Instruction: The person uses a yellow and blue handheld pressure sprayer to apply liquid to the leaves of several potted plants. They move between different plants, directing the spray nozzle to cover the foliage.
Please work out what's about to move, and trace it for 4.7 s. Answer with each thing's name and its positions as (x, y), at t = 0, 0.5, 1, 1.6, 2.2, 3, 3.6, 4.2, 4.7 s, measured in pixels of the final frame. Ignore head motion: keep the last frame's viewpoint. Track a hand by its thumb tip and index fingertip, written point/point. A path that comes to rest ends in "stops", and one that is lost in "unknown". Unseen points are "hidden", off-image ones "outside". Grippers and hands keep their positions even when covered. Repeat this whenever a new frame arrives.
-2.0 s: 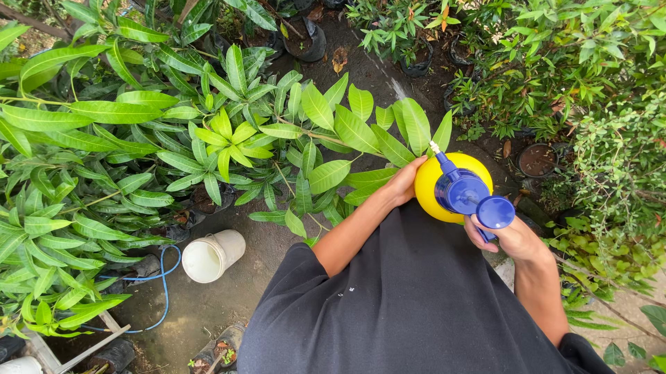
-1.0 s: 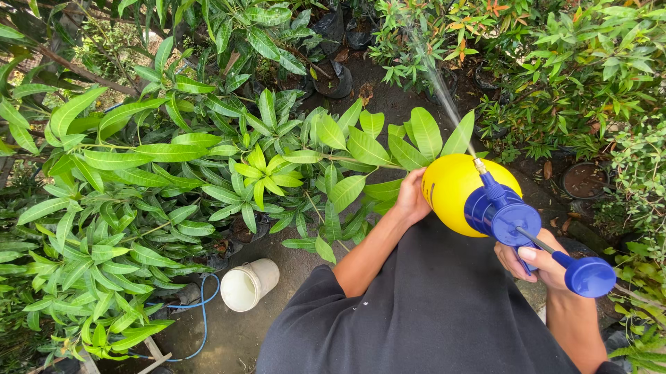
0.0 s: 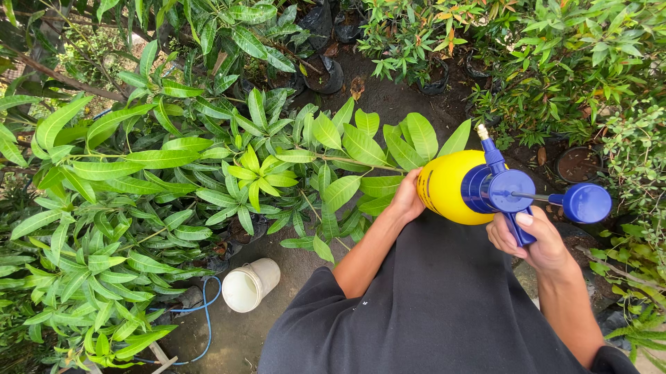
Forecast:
yellow and blue pressure sprayer: (481, 189) (480, 197) (480, 201) (474, 197) (473, 195) (497, 233) (521, 260) (517, 248) (515, 247)
left hand: (421, 169)/(440, 168) (420, 165)/(438, 168) (419, 163)/(443, 166) (420, 169)/(439, 171) (421, 171)/(440, 172) (454, 181)/(467, 189) (485, 200)/(491, 216) (480, 186)/(492, 198) (475, 186)/(488, 198)
right hand: (523, 214)/(517, 244) (512, 228)/(500, 251) (506, 238)/(487, 259) (502, 226)/(482, 248) (499, 217)/(482, 242) (524, 268)/(491, 284) (559, 300)/(510, 299) (540, 288)/(507, 303) (545, 293)/(508, 302)

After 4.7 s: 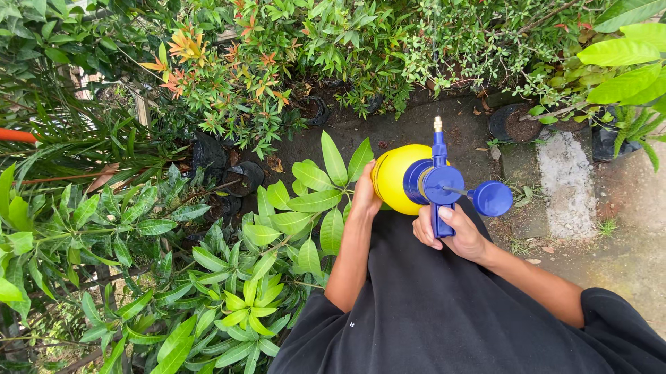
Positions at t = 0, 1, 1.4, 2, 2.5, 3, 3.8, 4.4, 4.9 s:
yellow and blue pressure sprayer: (424, 182) (433, 185) (439, 189) (439, 194) (417, 199) (425, 202) (416, 193) (414, 182) (406, 184)
left hand: (373, 160)/(389, 159) (378, 155)/(394, 157) (391, 147)/(406, 151) (400, 154)/(412, 161) (390, 163)/(401, 169) (396, 162)/(406, 170) (379, 173)/(391, 178) (374, 176)/(388, 176) (369, 180)/(382, 179)
right hand: (444, 209)/(437, 236) (460, 218)/(440, 241) (459, 231)/(438, 250) (453, 223)/(423, 246) (415, 226)/(391, 247) (410, 223)/(385, 244) (415, 206)/(404, 244) (415, 190)/(418, 234) (405, 191)/(410, 234)

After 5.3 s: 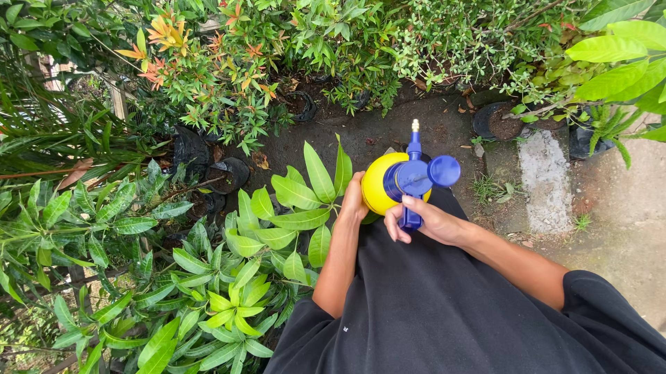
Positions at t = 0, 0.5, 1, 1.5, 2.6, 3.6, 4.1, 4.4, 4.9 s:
yellow and blue pressure sprayer: (402, 183) (402, 193) (385, 175) (364, 170) (359, 167) (351, 167) (354, 166) (359, 164) (366, 162)
left hand: (363, 172)/(378, 172) (373, 164)/(384, 168) (351, 175)/(364, 173) (339, 176)/(353, 165) (338, 180)/(349, 169) (331, 169)/(347, 155) (328, 169)/(347, 154) (332, 172)/(351, 156) (337, 176)/(345, 171)
right hand: (405, 195)/(397, 237) (388, 226)/(375, 249) (391, 183)/(381, 218) (362, 175)/(374, 205) (356, 175)/(373, 199) (352, 175)/(372, 198) (354, 172)/(372, 199) (358, 173)/(375, 199) (364, 173)/(381, 197)

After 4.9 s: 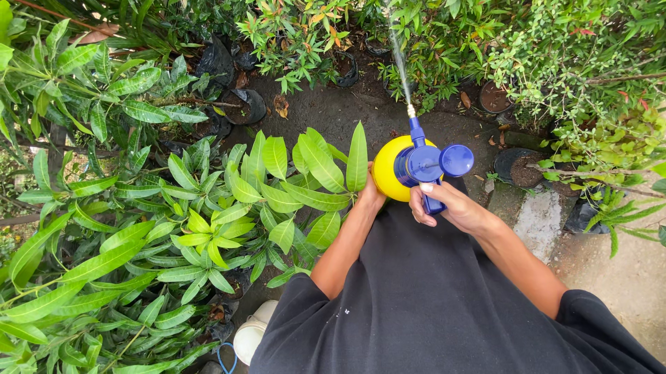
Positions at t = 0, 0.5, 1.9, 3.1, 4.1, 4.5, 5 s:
yellow and blue pressure sprayer: (412, 167) (400, 168) (400, 168) (408, 174) (402, 175) (400, 177) (395, 179)
left hand: (368, 163)/(378, 162) (373, 155)/(391, 149) (364, 156)/(384, 150) (362, 160)/(379, 156) (356, 156)/(381, 149) (357, 157)/(380, 149) (352, 162)/(373, 152)
right hand: (423, 184)/(424, 213) (409, 187)/(415, 213) (413, 187)/(417, 215) (415, 204)/(425, 228) (418, 202)/(425, 227) (410, 208)/(427, 227) (407, 213)/(428, 229)

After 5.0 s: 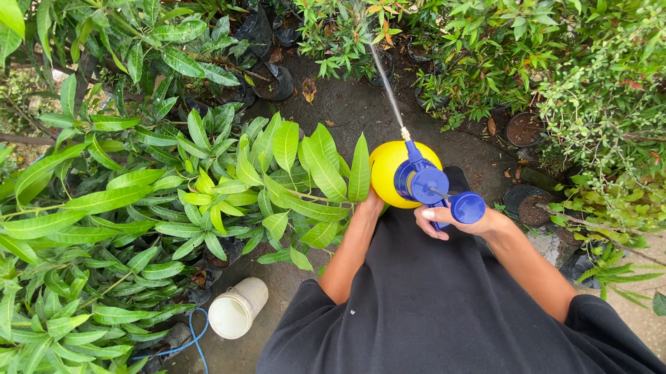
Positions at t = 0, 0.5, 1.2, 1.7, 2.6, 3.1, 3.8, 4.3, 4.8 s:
yellow and blue pressure sprayer: (413, 180) (412, 180) (411, 178) (409, 178) (417, 179) (423, 174) (424, 172) (428, 174) (422, 183)
left hand: (372, 155)/(394, 149) (365, 162)/(387, 154) (365, 171)/(384, 163) (362, 173)/(380, 164) (369, 171)/(386, 164) (375, 173)/(384, 168) (377, 173)/(385, 169) (380, 171)/(390, 170) (385, 165)/(406, 167)
right hand: (423, 213)/(440, 234) (424, 209)/(440, 231) (421, 193)/(435, 224) (419, 196)/(429, 225) (427, 199)/(435, 228) (437, 179)/(441, 212) (438, 170)/(443, 203) (446, 173)/(446, 210) (421, 197)/(422, 227)

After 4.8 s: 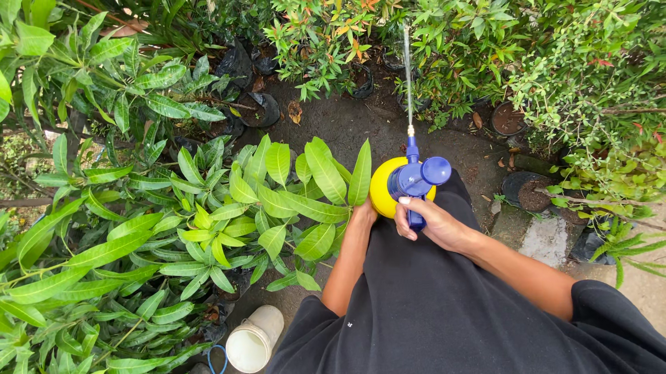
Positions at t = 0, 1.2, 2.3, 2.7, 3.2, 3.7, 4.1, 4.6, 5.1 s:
right hand: (403, 198)/(409, 227) (409, 196)/(417, 227) (403, 206)/(415, 232) (405, 204)/(416, 229) (403, 211)/(413, 237) (413, 204)/(424, 230) (414, 197)/(423, 228) stops

